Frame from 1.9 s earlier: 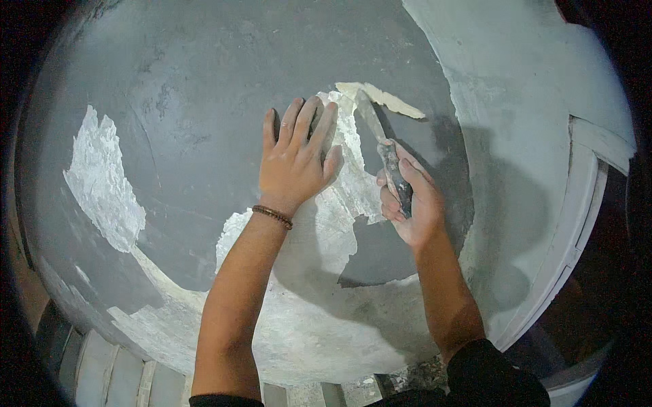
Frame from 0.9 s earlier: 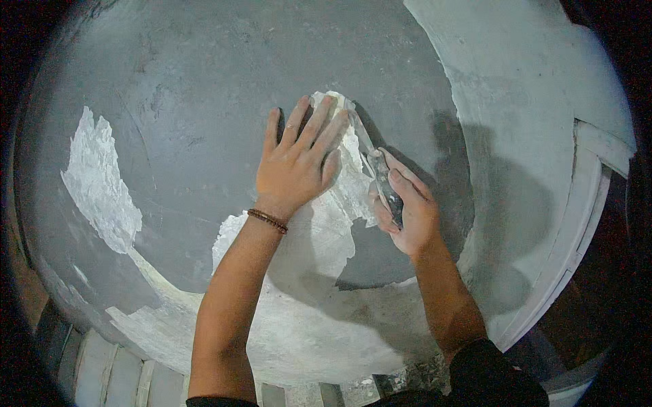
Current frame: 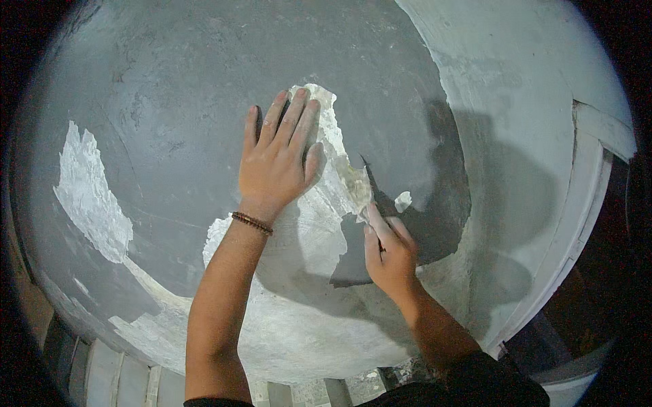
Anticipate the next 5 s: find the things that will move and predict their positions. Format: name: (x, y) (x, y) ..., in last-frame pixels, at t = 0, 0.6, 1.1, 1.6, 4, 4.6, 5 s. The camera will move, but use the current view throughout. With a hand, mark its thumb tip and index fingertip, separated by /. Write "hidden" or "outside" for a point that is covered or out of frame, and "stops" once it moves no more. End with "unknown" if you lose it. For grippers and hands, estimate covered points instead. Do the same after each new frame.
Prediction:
metal paint scraper with dark handle: (368, 209) (370, 208) (363, 193) (356, 177) (352, 244) (376, 220) (379, 252)
right hand: (368, 232)/(370, 203) (371, 233)/(371, 203) (372, 219)/(369, 189) (364, 213)/(363, 181) (351, 276)/(362, 246) (387, 253)/(386, 235) (385, 274)/(383, 252)

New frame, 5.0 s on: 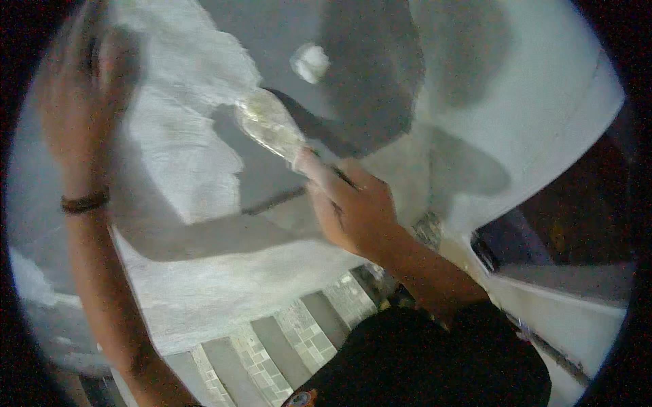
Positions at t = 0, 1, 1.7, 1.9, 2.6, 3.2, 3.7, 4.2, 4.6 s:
metal paint scraper with dark handle: (297, 155) (300, 148) (289, 131) (270, 107) (264, 98) (274, 125) (280, 133) (220, 103) (195, 98)
left hand: (108, 42)/(98, 2) (119, 47)/outside (121, 52)/outside (122, 50)/outside unknown
right hand: (316, 186)/(302, 153) (307, 172)/(297, 135) (299, 159)/(288, 120) (296, 155)/(283, 113) (286, 143)/(274, 100) (292, 160)/(277, 118) (294, 160)/(279, 119) (255, 152)/(229, 104) (234, 149)/(205, 104)

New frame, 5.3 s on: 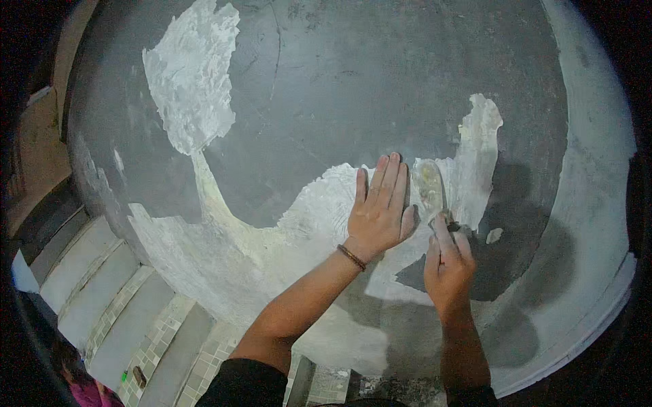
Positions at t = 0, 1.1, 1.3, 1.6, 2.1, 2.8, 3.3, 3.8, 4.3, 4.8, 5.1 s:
metal paint scraper with dark handle: (437, 215) (411, 218) (425, 233) (431, 208) (410, 227) (504, 167) (463, 163) (436, 224) (487, 198) (452, 202) (443, 191)
left hand: (409, 209)/(397, 166) (390, 199)/(392, 165) (388, 207)/(401, 171) (387, 205)/(389, 168) (385, 200)/(372, 164) (391, 203)/(395, 168) (394, 200)/(394, 168) (400, 197)/(402, 160) (415, 150)/(419, 126) (406, 153)/(414, 121) (404, 158)/(416, 123)
right hand: (433, 246)/(438, 219) (413, 248)/(416, 221) (421, 253)/(427, 228) (426, 242)/(433, 215) (411, 249)/(413, 222) (503, 189)/(489, 189) (461, 180)/(439, 176) (430, 240)/(423, 241) (480, 229)/(493, 212) (451, 235)/(465, 208) (441, 225)/(457, 196)

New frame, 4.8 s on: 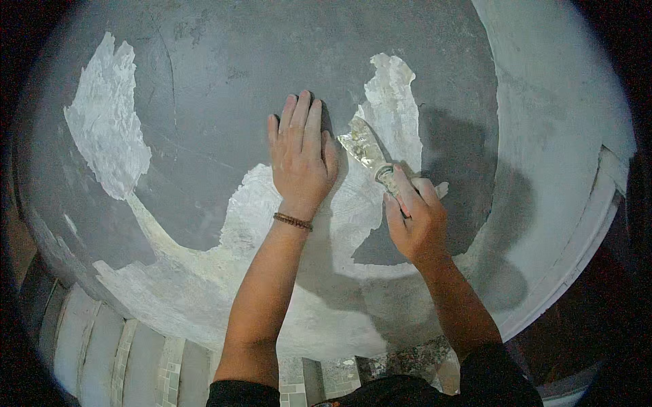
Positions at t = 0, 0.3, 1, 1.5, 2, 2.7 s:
metal paint scraper with dark handle: (383, 171) (369, 163) (396, 166) (411, 216) (434, 271) (456, 296)
gray and cream paint flake: hidden (346, 123) (337, 109) (326, 103) (312, 105) (351, 154)
left hand: (320, 136)/(319, 101) (321, 142)/(322, 103) (314, 128)/(315, 120) (314, 121)/(306, 123) (307, 124)/(299, 125) (336, 164)/(329, 164)
right hand: (391, 204)/(398, 173) (378, 197)/(386, 164) (397, 196)/(407, 168) (415, 242)/(424, 218) (437, 294)/(443, 280) (458, 317)/(465, 298)

